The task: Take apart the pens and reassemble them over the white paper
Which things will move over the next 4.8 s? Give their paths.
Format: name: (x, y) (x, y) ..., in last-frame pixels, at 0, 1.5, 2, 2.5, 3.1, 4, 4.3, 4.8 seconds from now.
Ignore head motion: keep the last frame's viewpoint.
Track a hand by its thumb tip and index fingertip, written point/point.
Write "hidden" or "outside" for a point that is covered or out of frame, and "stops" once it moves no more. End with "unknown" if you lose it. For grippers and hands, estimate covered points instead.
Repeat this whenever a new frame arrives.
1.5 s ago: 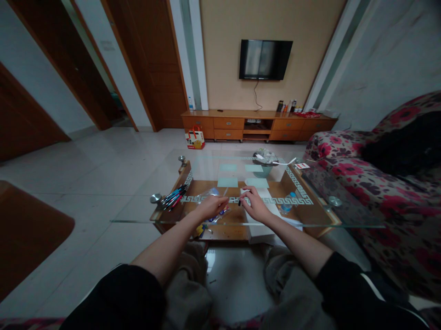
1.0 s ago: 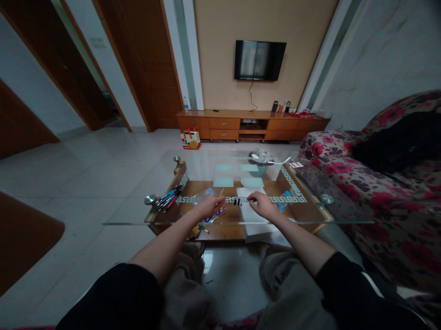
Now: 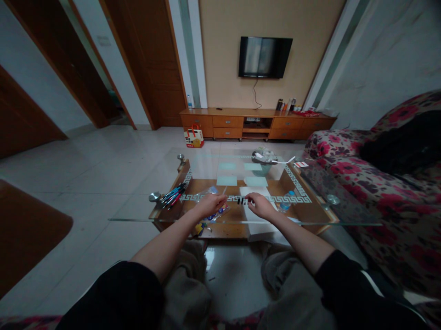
left hand: (226, 201)/(224, 204) (226, 201)/(225, 203) (227, 204)/(230, 202) (226, 204)/(225, 205) (226, 205)/(224, 202) (230, 203)/(231, 201) (232, 201)/(238, 196) (233, 205)/(242, 202)
right hand: (250, 203)/(245, 199) (254, 193)/(251, 185) (243, 201)/(242, 200) (255, 209)/(254, 209) (256, 208)/(255, 208) (247, 201)/(247, 206) (244, 204)/(241, 206) (242, 207)/(236, 210)

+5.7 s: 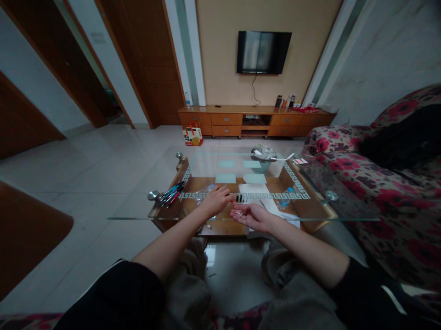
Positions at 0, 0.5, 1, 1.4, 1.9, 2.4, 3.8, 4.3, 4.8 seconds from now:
left hand: (229, 200)/(236, 196) (227, 203)/(228, 191) (229, 199)/(229, 196) (229, 201)/(228, 196) (229, 202)/(227, 197) (230, 200)/(229, 197) (235, 209)/(237, 209) stops
right hand: (239, 211)/(234, 206) (245, 212)/(244, 207) (243, 206)/(246, 210) (243, 207)/(245, 208) (248, 210)/(249, 205) (255, 200)/(255, 203) (249, 209)/(245, 209) stops

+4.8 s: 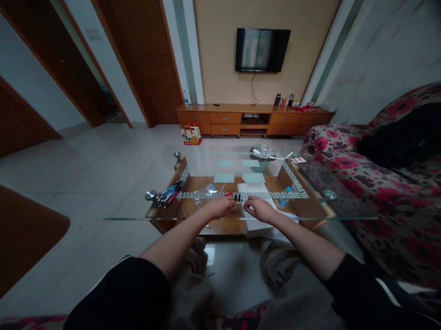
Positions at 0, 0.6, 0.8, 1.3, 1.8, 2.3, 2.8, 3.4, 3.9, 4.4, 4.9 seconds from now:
left hand: (233, 209)/(234, 209) (232, 209)/(233, 209) (232, 210)/(234, 209) (232, 211)/(233, 210) (234, 209)/(234, 209) (236, 202)/(237, 202) (236, 202)/(238, 202) (237, 202)/(239, 202) (238, 202)/(238, 202) (239, 203)/(238, 201) (225, 192)/(227, 191)
right hand: (247, 209)/(245, 209) (247, 208)/(244, 207) (247, 208)/(242, 205) (246, 208)/(241, 207) (246, 208)/(243, 207) (245, 203)/(243, 202) (245, 202)/(243, 200) (243, 202)/(242, 201) (242, 203)/(241, 203) (241, 202)/(240, 201) (244, 199)/(242, 197)

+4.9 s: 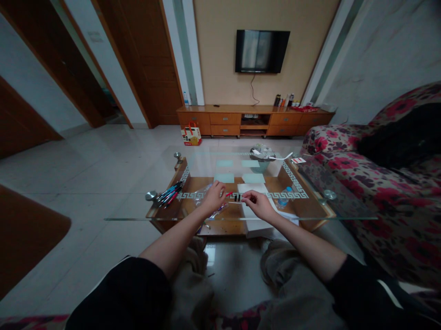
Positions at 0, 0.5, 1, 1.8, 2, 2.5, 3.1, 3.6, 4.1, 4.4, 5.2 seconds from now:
red pen barrel: (227, 195) (223, 193) (242, 196) (243, 197) (242, 197) (237, 191) (235, 189) (236, 189) (236, 189) (238, 193) (240, 194)
left hand: (225, 192)/(227, 191) (222, 194)/(224, 195) (242, 205)/(239, 204) (242, 206)/(240, 204) (242, 205)/(240, 203) (240, 197)/(236, 197) (238, 196)/(235, 195) (238, 196)/(235, 195) (238, 196)/(236, 196) (241, 200)/(238, 200) (241, 201)/(238, 201)
right hand: (244, 199)/(243, 198) (245, 196)/(245, 196) (251, 187)/(251, 187) (248, 189)/(248, 189) (248, 190)/(247, 192) (252, 191)/(248, 191) (250, 203)/(250, 203) (251, 203)/(251, 204) (250, 203)/(250, 204) (249, 202)/(249, 203) (249, 196)/(247, 196)

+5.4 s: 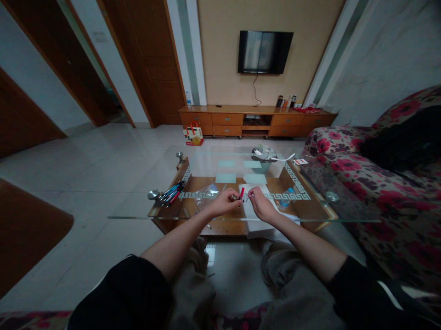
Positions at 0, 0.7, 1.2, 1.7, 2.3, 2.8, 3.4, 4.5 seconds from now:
red pen barrel: (242, 194) (245, 199) (246, 199) (243, 199) (244, 200) (245, 199) (243, 204) (236, 215)
thin white ink refill: hidden hidden hidden (261, 185) (255, 189) (251, 192) (246, 196) (237, 202)
left hand: (243, 203)/(241, 201) (245, 208)/(242, 208) (245, 208)/(242, 207) (243, 208)/(238, 205) (243, 208)/(240, 205) (244, 207)/(242, 210) (246, 210)/(243, 214) (241, 215)/(243, 205)
right hand: (251, 196)/(249, 196) (250, 193)/(248, 193) (248, 196)/(247, 197) (263, 184)/(261, 183) (256, 187)/(254, 186) (253, 188)/(252, 193) (246, 190)/(247, 193) (236, 204)/(237, 208)

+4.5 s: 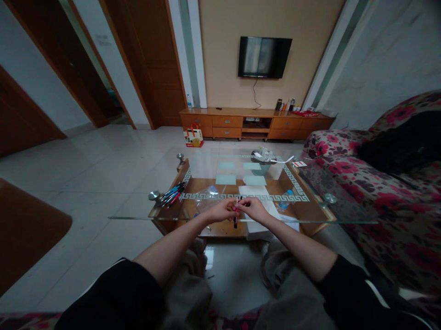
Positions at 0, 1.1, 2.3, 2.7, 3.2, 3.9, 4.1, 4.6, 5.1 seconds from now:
left hand: (241, 216)/(242, 206) (234, 210)/(235, 202) (237, 211)/(236, 204) (236, 212)/(237, 206) (237, 217)/(240, 211) (237, 219)/(242, 214) (237, 219)/(242, 214) (237, 219)/(240, 215) (238, 218)/(240, 208)
right hand: (236, 205)/(236, 209) (246, 200)/(244, 192) (248, 202)/(246, 200) (248, 203)/(247, 201) (244, 196)/(244, 196) (242, 197)/(242, 195) (242, 197)/(242, 195) (241, 200)/(241, 196) (239, 202)/(241, 198)

